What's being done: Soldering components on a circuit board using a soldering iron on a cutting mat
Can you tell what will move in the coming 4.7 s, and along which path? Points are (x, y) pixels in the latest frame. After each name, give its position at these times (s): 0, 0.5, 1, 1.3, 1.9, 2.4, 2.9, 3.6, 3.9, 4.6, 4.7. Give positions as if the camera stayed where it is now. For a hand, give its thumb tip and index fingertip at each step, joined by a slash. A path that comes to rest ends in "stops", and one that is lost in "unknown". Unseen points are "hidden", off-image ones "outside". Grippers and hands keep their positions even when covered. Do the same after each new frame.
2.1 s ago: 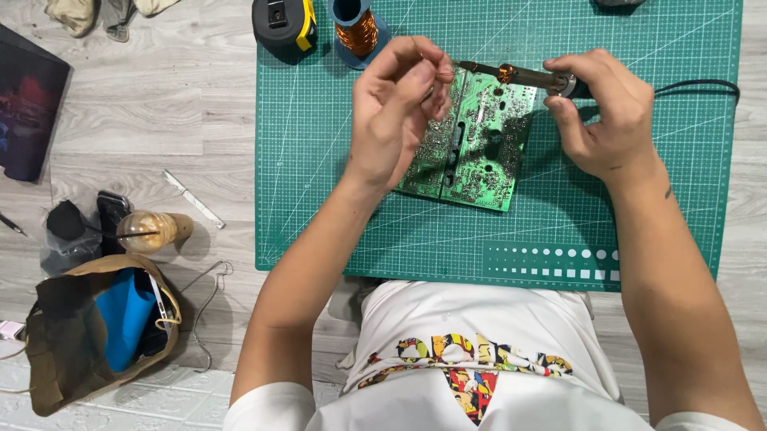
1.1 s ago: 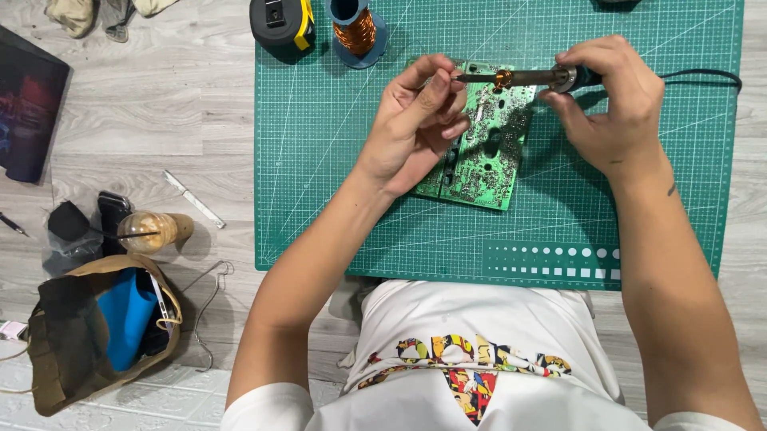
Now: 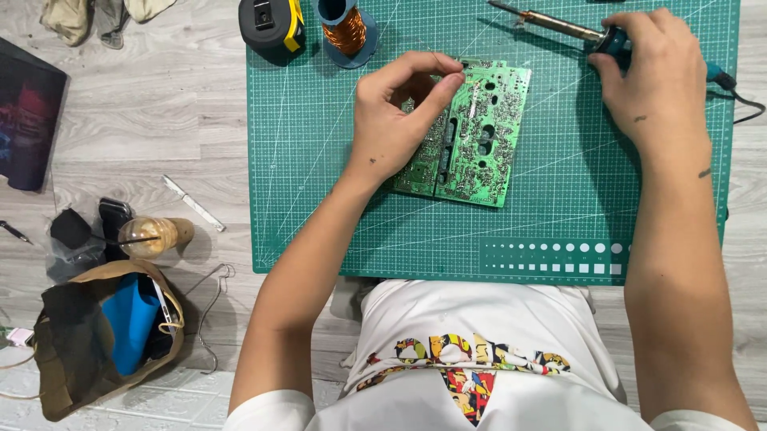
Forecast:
teal-handled soldering iron: (606, 41) (599, 43) (609, 27) outside outside (649, 17) (629, 21) (631, 26) (631, 25) (612, 37) (605, 39)
left hand: (460, 85)/(459, 71) (463, 86)/(463, 70) (452, 84)/(455, 72) (446, 88)/(452, 76) (445, 92)/(446, 86) (444, 92)/(445, 86) (444, 93)/(445, 85) (449, 83)/(445, 71) (450, 88)/(446, 75) (457, 90)/(454, 76) (459, 90)/(455, 78)
right hand: (602, 56)/(614, 23) (595, 61)/(605, 22) (641, 39)/(645, 10) outside outside (629, 0)/outside (607, 11)/outside outside outside (656, 11)/(635, 13) (651, 15)/(633, 13)

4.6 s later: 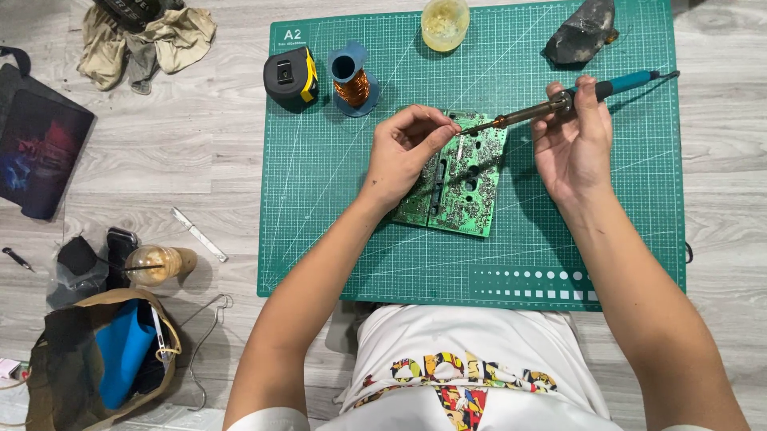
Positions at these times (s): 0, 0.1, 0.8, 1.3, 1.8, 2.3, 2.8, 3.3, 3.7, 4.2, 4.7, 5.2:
thin piece of solder wire: (465, 129) (464, 129) (478, 113) (487, 102) (491, 91) (490, 93) (489, 93) (488, 93) (486, 94) (487, 96) (491, 105) (489, 107)
left hand: (452, 134)/(450, 125) (454, 134)/(450, 126) (438, 147)/(428, 164) (482, 121)/(470, 78) (490, 116)/(482, 95) (490, 110)/(486, 94) (490, 111)/(483, 100) (488, 113)/(481, 105) stops
right hand: (594, 84)/(582, 86) (592, 86)/(581, 87) (595, 88)/(582, 87) (613, 90)/(593, 88) (612, 89)/(590, 91) (608, 88)/(583, 90) (606, 91)/(587, 92) (604, 91)/(583, 94) (603, 91)/(581, 96) stops

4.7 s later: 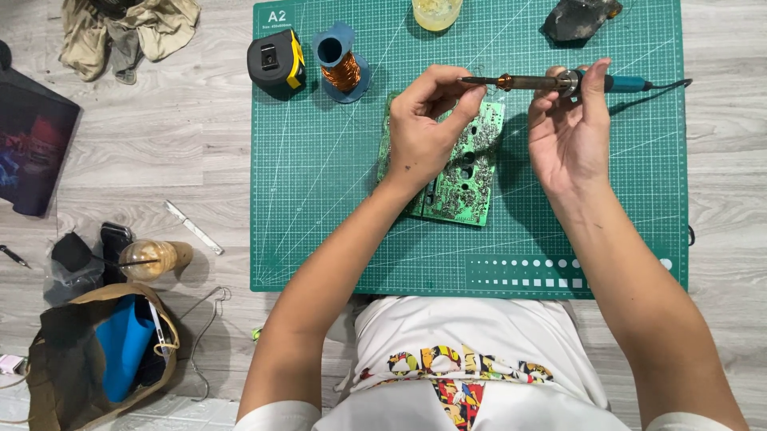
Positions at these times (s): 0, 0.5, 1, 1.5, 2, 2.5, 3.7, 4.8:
thin piece of solder wire: (487, 86) (484, 88) (486, 81) (485, 80) (483, 80) (481, 81) (473, 76) (487, 74)
left hand: (482, 97)/(478, 84) (480, 98)/(473, 85) (485, 103)/(475, 78) (482, 104)/(472, 82) (481, 103)/(472, 85) (481, 99)/(474, 86) (474, 95)/(469, 85) (478, 129)/(464, 115)
right hand: (609, 68)/(584, 74) (607, 70)/(583, 72) (607, 69)/(584, 70) (607, 67)/(584, 72) (606, 70)/(584, 72) (603, 71)/(580, 73) (595, 77)/(575, 77) (624, 69)/(598, 67)

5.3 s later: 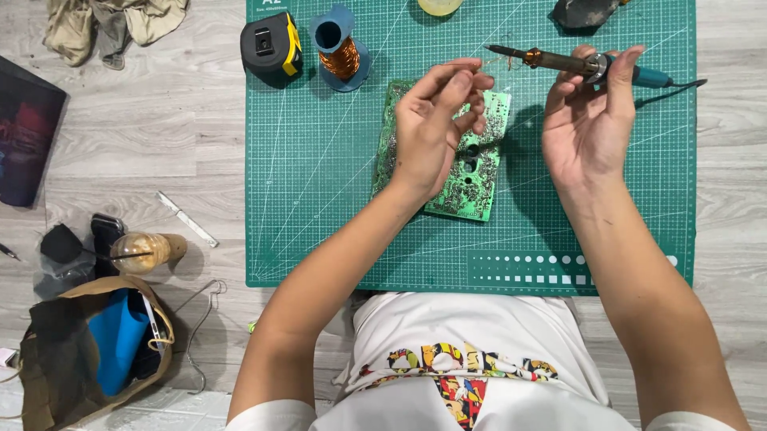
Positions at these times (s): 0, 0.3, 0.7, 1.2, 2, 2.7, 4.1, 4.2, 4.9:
teal-handled soldering iron: (597, 67) (591, 69) (590, 68) (592, 70) (595, 64) (590, 52) (594, 60) (594, 56) (604, 57)
thin piece of solder wire: (496, 61) (496, 65) (496, 65) (495, 64) (481, 61) (476, 49) (477, 53) (477, 53) (485, 59)
left hand: (466, 83)/(479, 63) (460, 74)/(475, 69) (466, 79)/(481, 74) (460, 72)/(472, 79) (451, 67)/(467, 75) (445, 65)/(462, 63) (433, 63)/(449, 63) stops
right hand: (641, 59)/(613, 56) (633, 59)/(610, 58) (633, 59)/(609, 55) (623, 59)/(617, 53) (629, 57)/(622, 42) (606, 59)/(622, 35) (604, 67)/(630, 20) (619, 56)/(625, 31) (631, 55)/(633, 28)

